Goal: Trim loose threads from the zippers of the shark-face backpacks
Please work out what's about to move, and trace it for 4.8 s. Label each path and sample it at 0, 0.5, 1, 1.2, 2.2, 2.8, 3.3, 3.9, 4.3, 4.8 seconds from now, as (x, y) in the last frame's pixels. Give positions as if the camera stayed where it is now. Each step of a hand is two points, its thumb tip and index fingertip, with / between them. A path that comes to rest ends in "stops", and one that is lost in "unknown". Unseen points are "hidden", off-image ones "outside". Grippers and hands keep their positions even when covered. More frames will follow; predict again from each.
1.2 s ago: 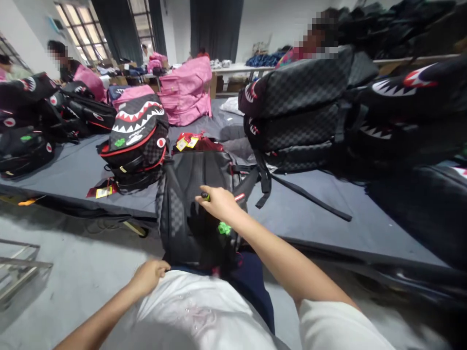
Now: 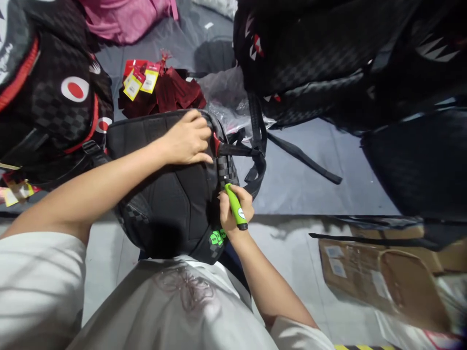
green pen-shaped thread trimmer: (235, 204) (241, 184) (235, 183) (234, 183) (231, 214) (252, 257) (244, 256) (251, 211) (241, 201) (234, 198)
black checkered shark-face backpack: (171, 187) (163, 181) (163, 179) (163, 180) (171, 210) (201, 254) (213, 244) (211, 219) (204, 213) (201, 212)
left hand: (211, 160)/(198, 152) (207, 184)/(204, 175) (207, 184)/(201, 177) (208, 185)/(201, 177) (199, 187)/(195, 171) (216, 216)/(217, 205) (217, 192)/(249, 147) (217, 180)/(244, 146) (218, 173)/(240, 144) (217, 174)/(240, 144)
right hand: (222, 195)/(229, 186) (222, 173)/(222, 180) (216, 176)/(217, 180) (216, 176)/(216, 180) (218, 197)/(223, 181) (230, 230)/(221, 226) (226, 240)/(221, 225) (235, 209)/(233, 197) (230, 202)/(226, 193) (225, 198)/(220, 190)

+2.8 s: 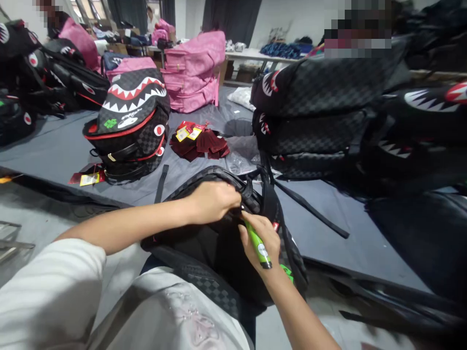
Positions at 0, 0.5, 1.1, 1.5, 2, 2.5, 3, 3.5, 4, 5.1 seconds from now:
green pen-shaped thread trimmer: (256, 242) (250, 243) (258, 220) (251, 214) (246, 211) (246, 212) (246, 212) (245, 213) (244, 213) (208, 222)
black checkered shark-face backpack: (219, 238) (225, 244) (226, 226) (220, 222) (218, 221) (219, 222) (219, 221) (219, 221) (221, 223) (217, 242)
left hand: (234, 210)/(235, 206) (234, 206)/(259, 178) (234, 200)/(256, 179) (235, 196)/(254, 180) (234, 197)/(253, 179) (235, 196)/(253, 179) (235, 196)/(253, 179) (236, 196)/(253, 179) (235, 197)/(252, 179) (183, 214)/(205, 179)
right hand: (241, 226)/(237, 214) (238, 232)/(237, 218) (247, 216)/(245, 208) (242, 213)/(240, 208) (239, 210)/(236, 205) (239, 210)/(237, 206) (238, 210)/(236, 206) (238, 210)/(236, 207) (238, 212)/(236, 207) (200, 218)/(199, 215)

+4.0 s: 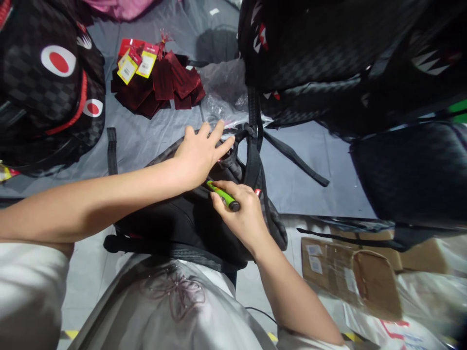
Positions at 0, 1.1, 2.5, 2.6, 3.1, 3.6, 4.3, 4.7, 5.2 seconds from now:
green pen-shaped thread trimmer: (223, 194) (174, 218) (150, 207) (148, 207) (147, 207) (151, 206) (152, 208) (151, 208) (148, 205)
black checkered shark-face backpack: (196, 207) (192, 234) (175, 219) (173, 219) (171, 218) (171, 217) (168, 219) stops
left hand: (211, 169)/(233, 138) (144, 207)/(160, 154) (132, 187)/(154, 151) (132, 188)/(155, 150) (134, 188)/(155, 150) (133, 189)/(155, 150) (130, 187)/(154, 151) (131, 188)/(154, 151) (128, 184)/(153, 150)
right hand: (215, 194)/(212, 187) (163, 216)/(161, 210) (139, 208)/(138, 202) (140, 207)/(139, 201) (144, 208)/(135, 201) (144, 208)/(137, 201) stops

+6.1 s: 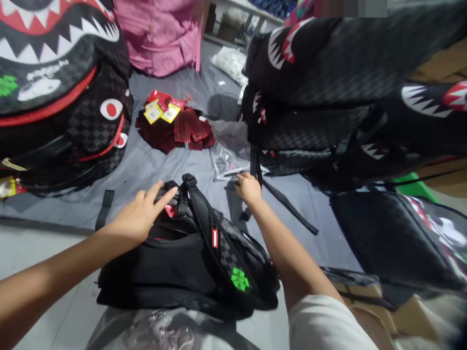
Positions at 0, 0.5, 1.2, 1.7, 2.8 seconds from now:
black checkered shark-face backpack: (186, 255) (174, 241) (183, 265) (193, 323) (176, 267)
small purple packet in clear plastic: hidden hidden (240, 180) (207, 247) hidden
left hand: (146, 217)/(175, 190) (148, 223)/(178, 188) (152, 229)/(176, 192) (205, 239)/(197, 235) (147, 246)/(132, 207)
right hand: (238, 179)/(238, 181) (238, 179)/(231, 180) (248, 187)/(243, 186) (247, 259)/(228, 250) (179, 240)/(172, 242)

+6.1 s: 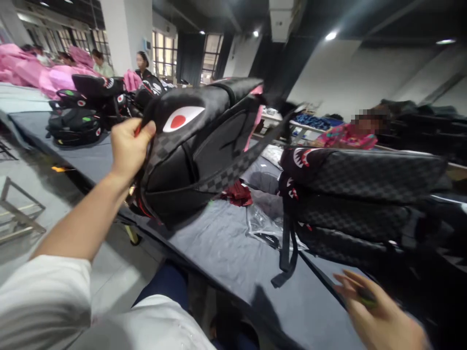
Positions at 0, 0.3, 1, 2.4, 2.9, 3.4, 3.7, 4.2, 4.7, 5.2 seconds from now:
green pen-shaped thread trimmer: hidden (282, 266) (277, 295) (272, 270) (265, 263) (264, 261) (266, 264) (268, 261) (261, 280) (243, 292)
black checkered shark-face backpack: (196, 151) (213, 270) (223, 264) (207, 231) (207, 226) (206, 222) (206, 223) (207, 225) (211, 227) (220, 287)
left hand: (156, 122)/(141, 142) (163, 234)/(162, 237) (202, 298)/(211, 279) (238, 251)/(236, 247) (240, 248)/(236, 248) (240, 248)/(237, 252) (240, 248)/(237, 252) (239, 249)/(237, 249) (245, 239)/(240, 229) (231, 252)/(235, 246)

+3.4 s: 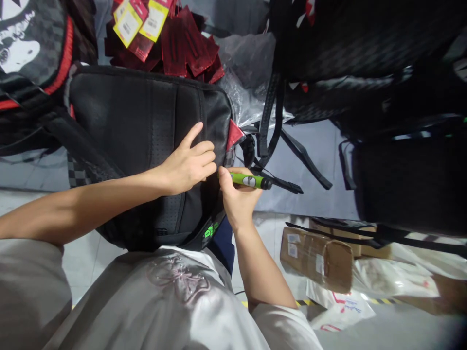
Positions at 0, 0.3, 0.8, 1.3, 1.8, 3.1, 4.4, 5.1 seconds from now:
green pen-shaped thread trimmer: (247, 180) (249, 182) (251, 177) (247, 236) (222, 251) (214, 198) (207, 197) (212, 200)
black checkered shark-face backpack: (146, 157) (147, 159) (150, 162) (133, 191) (186, 269) (180, 199) (177, 194) (179, 198)
left hand: (210, 171)/(207, 176) (210, 171)/(207, 176) (210, 173)/(206, 172) (215, 175)/(201, 160) (189, 231)/(197, 211) (202, 170)/(229, 132) (217, 172)/(231, 133) (212, 171)/(230, 133)
right hand: (224, 167)/(224, 175) (224, 167)/(224, 175) (223, 168)/(222, 174) (240, 213)/(245, 189) (203, 233)/(194, 232) (207, 200)/(201, 186) (199, 194)/(196, 187) (201, 194)/(197, 187)

